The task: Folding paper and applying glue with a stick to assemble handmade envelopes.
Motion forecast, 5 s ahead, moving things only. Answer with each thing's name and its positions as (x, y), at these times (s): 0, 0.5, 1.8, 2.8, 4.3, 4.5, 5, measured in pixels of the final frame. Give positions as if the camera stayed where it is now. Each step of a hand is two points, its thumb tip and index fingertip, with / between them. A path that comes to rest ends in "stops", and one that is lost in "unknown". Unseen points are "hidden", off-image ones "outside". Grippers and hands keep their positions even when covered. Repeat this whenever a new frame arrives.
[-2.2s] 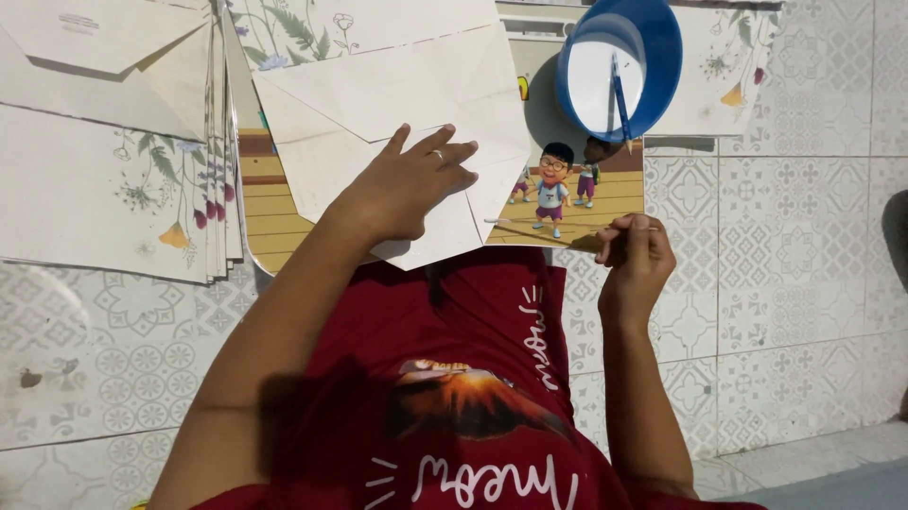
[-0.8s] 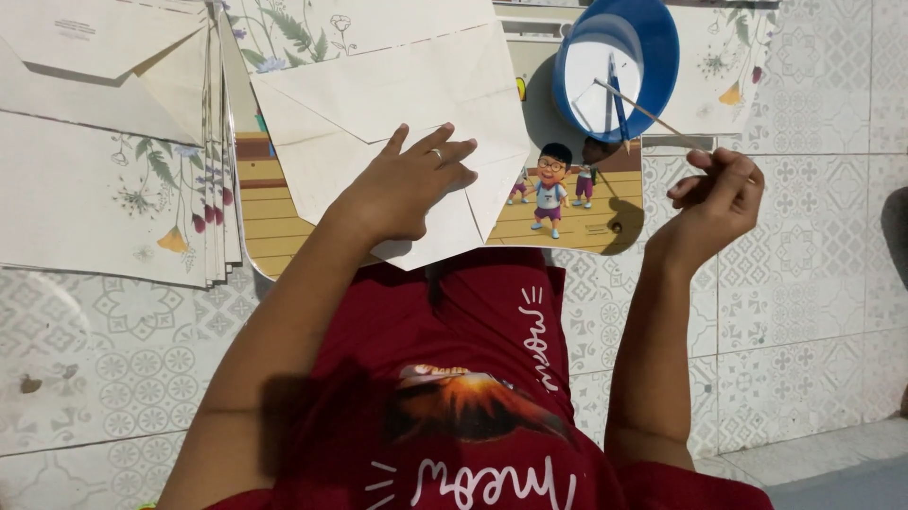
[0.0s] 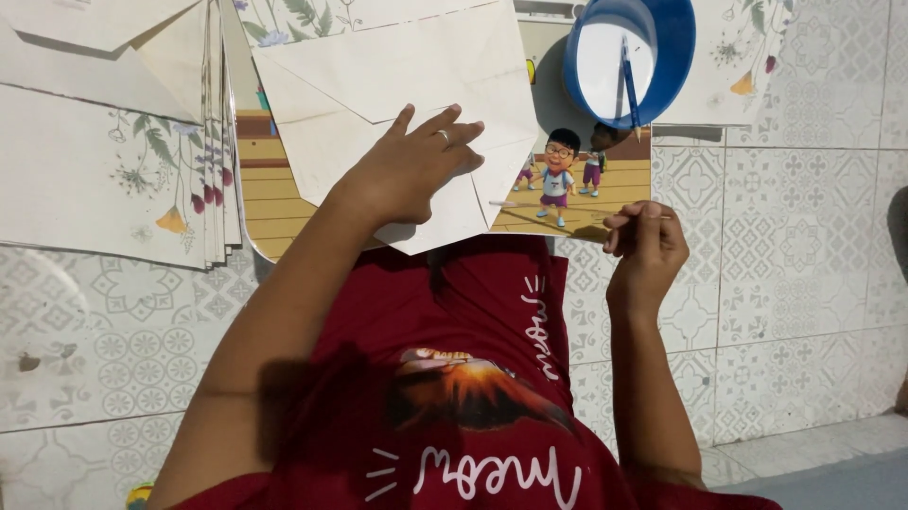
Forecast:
thin wooden glue stick: (582, 211) (575, 226) (600, 196) (705, 126) (595, 195) (583, 221) (685, 120)
right hand: (657, 203)/(631, 210) (650, 214)/(624, 221) (679, 204)/(650, 206) (785, 162)/(757, 156) (673, 206)/(646, 208) (657, 216)/(631, 223) (762, 153)/(736, 134)

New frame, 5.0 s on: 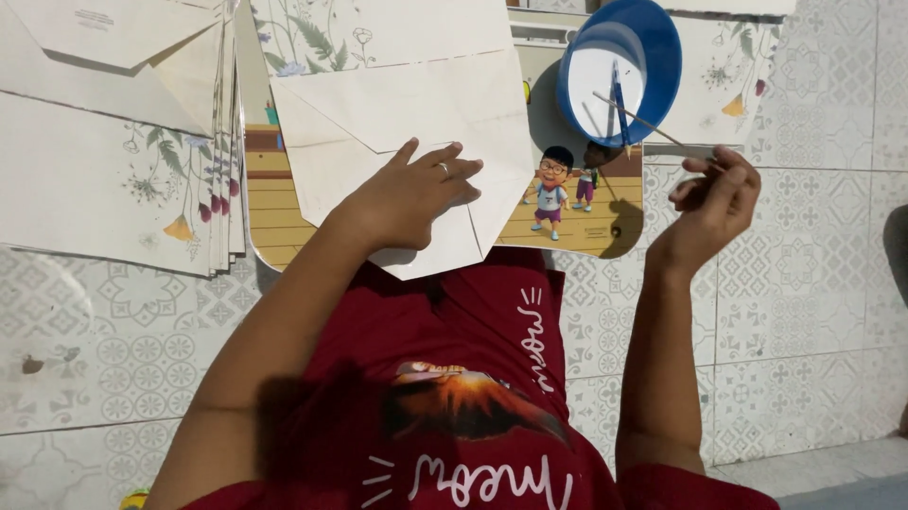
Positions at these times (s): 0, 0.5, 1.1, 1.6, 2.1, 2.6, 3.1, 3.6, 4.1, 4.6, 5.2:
thin wooden glue stick: (670, 139) (651, 127) stops
white floral paper bag: (397, 113) (395, 125) (398, 115) (394, 80) (391, 79) (391, 80) (389, 80) (391, 75) (391, 77) (393, 79) (400, 81)
left hand: (412, 217)/(470, 194) (345, 285)/(324, 184) (343, 256)/(325, 184) (391, 200)/(418, 165) (436, 204)/(448, 164) (435, 198)/(451, 158) (431, 202)/(445, 159) (413, 206)/(420, 167) (383, 207)/(385, 167) (386, 203)/(386, 165) (392, 274)/(361, 230)
right hand: (744, 170)/(719, 152) (593, 247)/(624, 230) (514, 223)/(519, 171) (494, 186)/(522, 141) (446, 134)/(474, 103) (479, 246)/(495, 192) (488, 238)/(501, 187) (445, 195)/(454, 146) (456, 178)/(465, 142) (459, 171)/(463, 147) (382, 155)/(407, 161)

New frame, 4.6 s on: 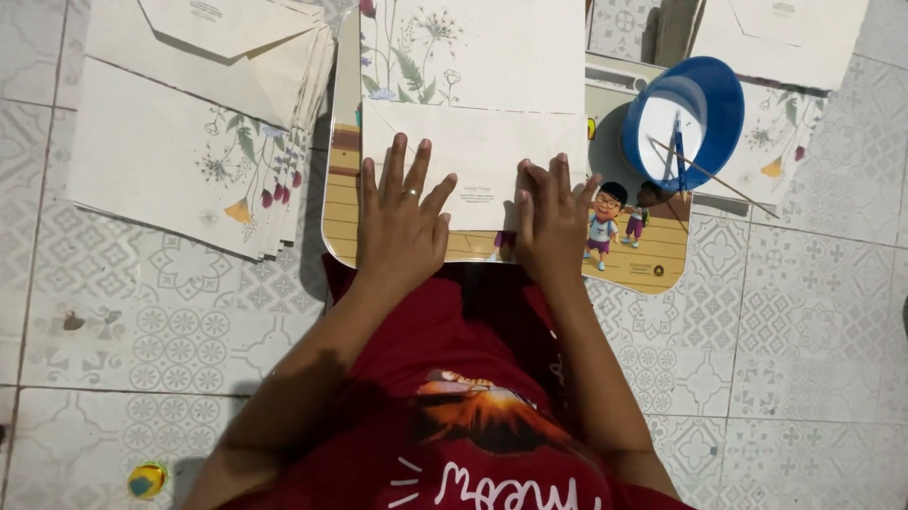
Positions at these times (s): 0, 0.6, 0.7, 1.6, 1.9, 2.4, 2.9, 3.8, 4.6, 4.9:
left hand: (445, 212)/(450, 176) (440, 280)/(419, 234) (441, 282)/(419, 232) (429, 277)/(418, 230) (430, 277)/(419, 230) (436, 264)/(419, 223) (472, 233)/(464, 188) (485, 164)/(477, 103) (447, 152)/(436, 104) (445, 146)/(431, 91)
right hand: (519, 192)/(526, 169) (447, 167)/(469, 175) (447, 164)/(465, 175) (432, 176)/(451, 177) (435, 167)/(454, 172) (446, 161)/(461, 169) (468, 195)/(483, 194) (502, 145)/(484, 81) (515, 147)/(505, 96) (526, 140)/(520, 86)

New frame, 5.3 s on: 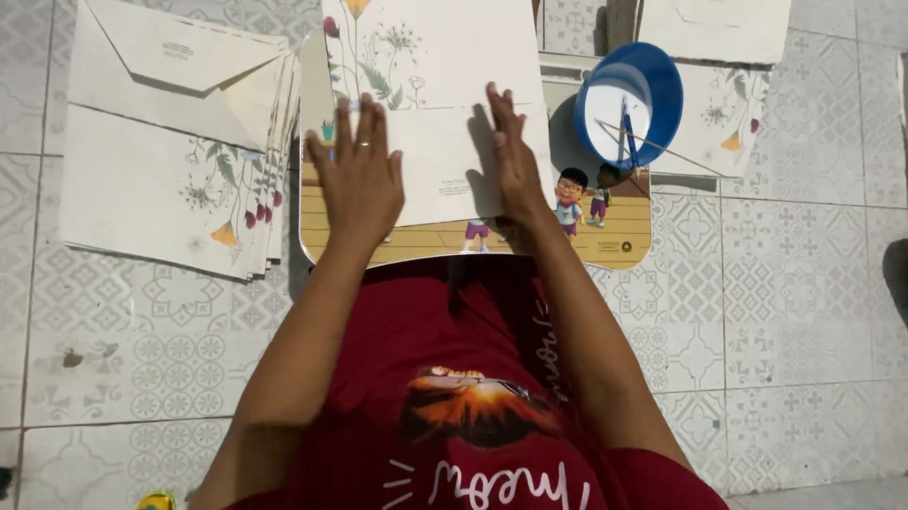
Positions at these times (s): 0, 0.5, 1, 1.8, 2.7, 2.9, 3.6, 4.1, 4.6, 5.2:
white floral paper bag: (436, 98) (440, 106) (426, 106) (596, 59) (662, 128) stops
white floral paper bag: (167, 129) (167, 129) (167, 129) (167, 129) (167, 129) (167, 129) (286, 87) (254, 16) (347, 164) (373, 165)
left hand: (396, 149)/(373, 104) (395, 149)/(366, 105) (373, 209)/(314, 166) (510, 142)/(487, 78) (529, 286)/(540, 236) (481, 314)/(503, 299) (321, 80)/(322, 88) (219, 52)/(201, 34) (395, 192)/(366, 156) (320, 147)/(296, 100)
right hand: (501, 132)/(488, 85) (503, 140)/(490, 95) (503, 196)/(538, 191) (666, 58)/outside (587, 185)/(611, 169) (571, 206)/(584, 191) (389, 73)/(388, 48) (328, 50)/outside (474, 101)/(458, 79) (454, 155)/(463, 128)

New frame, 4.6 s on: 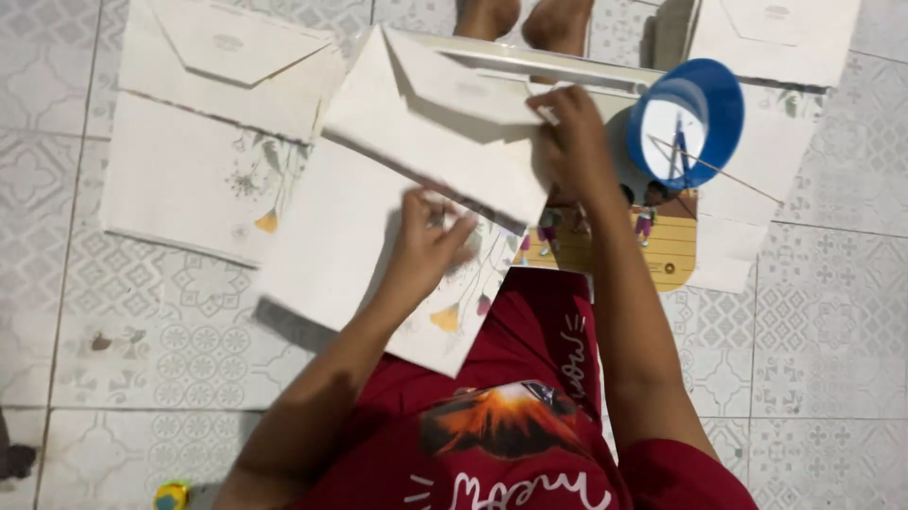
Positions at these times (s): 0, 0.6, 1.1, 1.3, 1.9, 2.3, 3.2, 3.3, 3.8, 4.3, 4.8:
thin wooden glue stick: (717, 170) (717, 170) (717, 170) (717, 170) (712, 181) (732, 198) (733, 189) (732, 190) (648, 231) (651, 229) (633, 239)
white floral paper bag: (418, 191) (442, 191) (470, 222) (465, 226) (474, 220) (476, 214) (477, 213) stops
left hand: (469, 224)/(439, 184) (389, 171)/(372, 124) (439, 256)/(490, 234) (434, 261)/(499, 234) (484, 274)/(525, 230) (487, 269)/(527, 225) (490, 266)/(529, 226) (490, 265)/(529, 225) (490, 265)/(527, 225) (490, 266)/(526, 228) (493, 261)/(526, 219)
right hand: (547, 129)/(532, 107) (523, 185)/(535, 157) (546, 213)/(530, 198) (547, 252)/(522, 230) (757, 204)/(753, 192) (771, 208)/(747, 202) (788, 230)/(769, 222) (781, 230)/(763, 222) (704, 249)/(682, 244) (696, 248)/(676, 244) (670, 271)/(647, 262)

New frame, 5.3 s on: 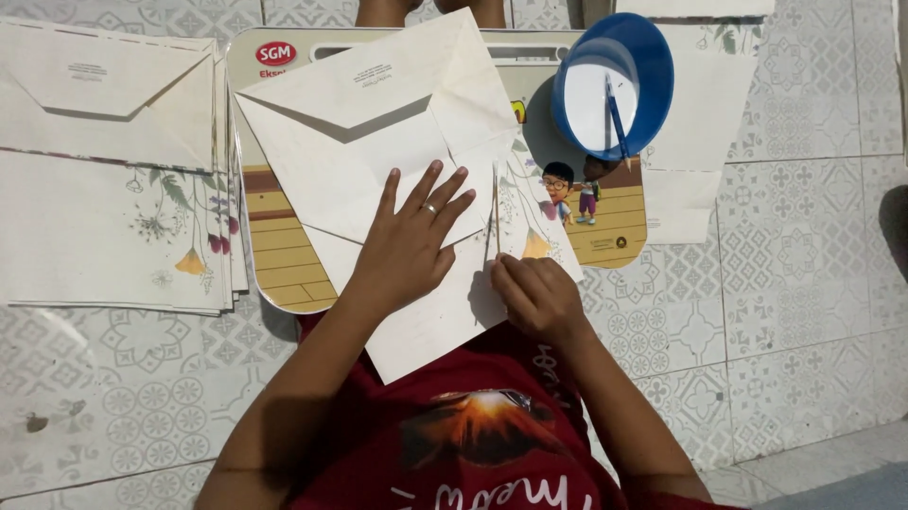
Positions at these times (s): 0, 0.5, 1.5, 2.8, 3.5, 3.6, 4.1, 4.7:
thin wooden glue stick: (497, 234) (508, 270) (527, 206) (508, 223) (641, 168) (649, 165) (673, 160) (571, 187)
white floral paper bag: (409, 191) (407, 192) (383, 192) (383, 198) (399, 191) stops
left hand: (446, 245)/(470, 194) (445, 246)/(467, 194) (382, 260)/(423, 221) (397, 258)/(431, 215) (434, 247)/(457, 198) stops
right hand: (496, 274)/(492, 263) (517, 311)/(520, 307) (580, 180)/(559, 188) (523, 266)/(518, 244) (686, 187)/(663, 178) (698, 188)/(674, 179) (731, 191)/(710, 181) (623, 198)/(599, 198)

